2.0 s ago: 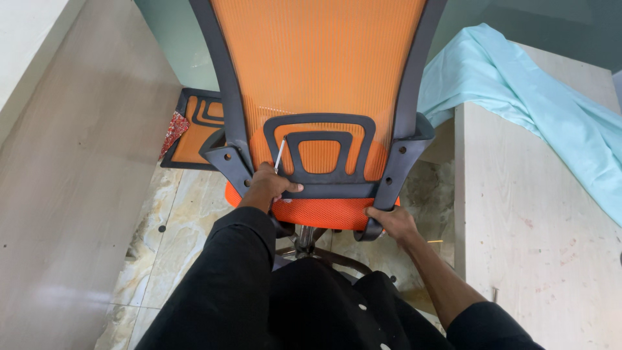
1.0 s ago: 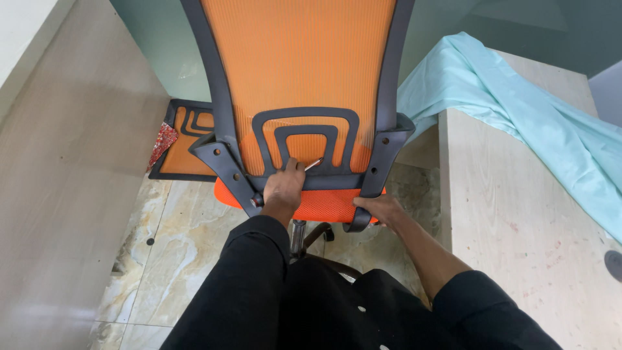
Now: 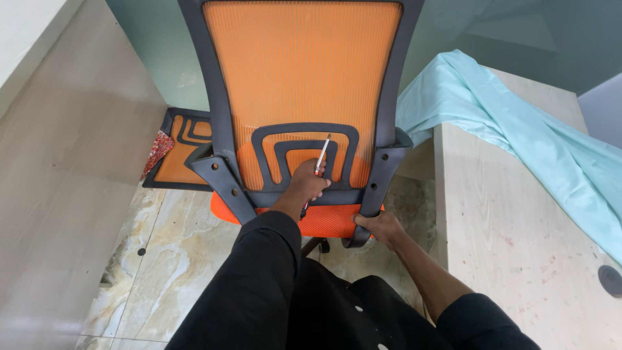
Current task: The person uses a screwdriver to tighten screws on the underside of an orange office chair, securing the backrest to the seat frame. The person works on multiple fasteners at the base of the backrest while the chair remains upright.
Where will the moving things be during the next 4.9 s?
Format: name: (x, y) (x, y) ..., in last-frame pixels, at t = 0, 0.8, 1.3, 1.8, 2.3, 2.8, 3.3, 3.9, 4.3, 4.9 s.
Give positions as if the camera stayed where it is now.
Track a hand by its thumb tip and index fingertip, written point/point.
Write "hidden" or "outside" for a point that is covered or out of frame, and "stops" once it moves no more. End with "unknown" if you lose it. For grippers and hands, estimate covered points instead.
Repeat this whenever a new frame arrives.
screwdriver: (316, 175) (308, 189) (312, 191) (316, 191) (314, 192) stops
orange mesh chair backrest: (303, 99) (307, 105) (313, 104) stops
small dark screw: hidden (394, 199) (385, 194) (383, 187) (381, 189) (378, 190) hidden hidden hidden hidden
left hand: (327, 183)/(323, 172) (326, 206)/(314, 184) (332, 205)/(319, 182) stops
right hand: (355, 220)/(366, 223) (397, 202)/(393, 196) (380, 199)/(385, 189) (381, 193)/(382, 181) (383, 192)/(380, 191) (380, 189)/(379, 182) (378, 188)/(382, 184) (379, 185)/(380, 182) (382, 193)/(378, 188) (380, 191)/(380, 187)

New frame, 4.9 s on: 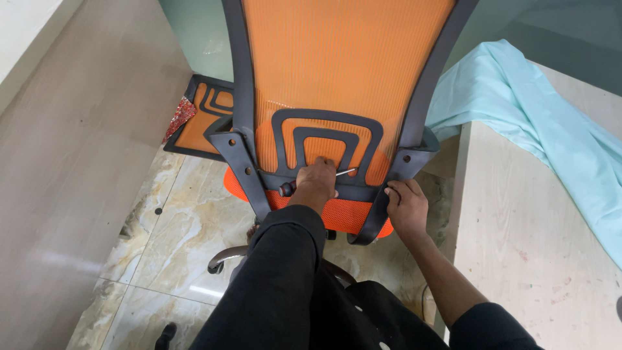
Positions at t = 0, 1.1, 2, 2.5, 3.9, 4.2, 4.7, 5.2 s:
screwdriver: (318, 180) (318, 179) (317, 179) (317, 180) (318, 177) (309, 169) (303, 160) (305, 159)
orange mesh chair backrest: (336, 88) (334, 87) (333, 87) (333, 87) (336, 89) (323, 89) (329, 81) (335, 82)
orange office chair with armrests: (313, 207) (313, 207) (313, 207) (313, 207) (309, 206) (301, 204) stops
left hand: (337, 196)/(325, 167) (336, 194)/(325, 166) (335, 193)/(324, 165) (337, 193)/(325, 168) (321, 194)/(326, 167) (304, 188)/(317, 170) (301, 186)/(314, 164) (305, 184)/(311, 169)
right hand: (390, 188)/(390, 183) (395, 186)/(386, 179) (396, 192)/(385, 184) (385, 186)/(389, 178) (360, 204)/(386, 212) (357, 208)/(385, 206) (359, 209)/(389, 205) (367, 212)/(393, 207)

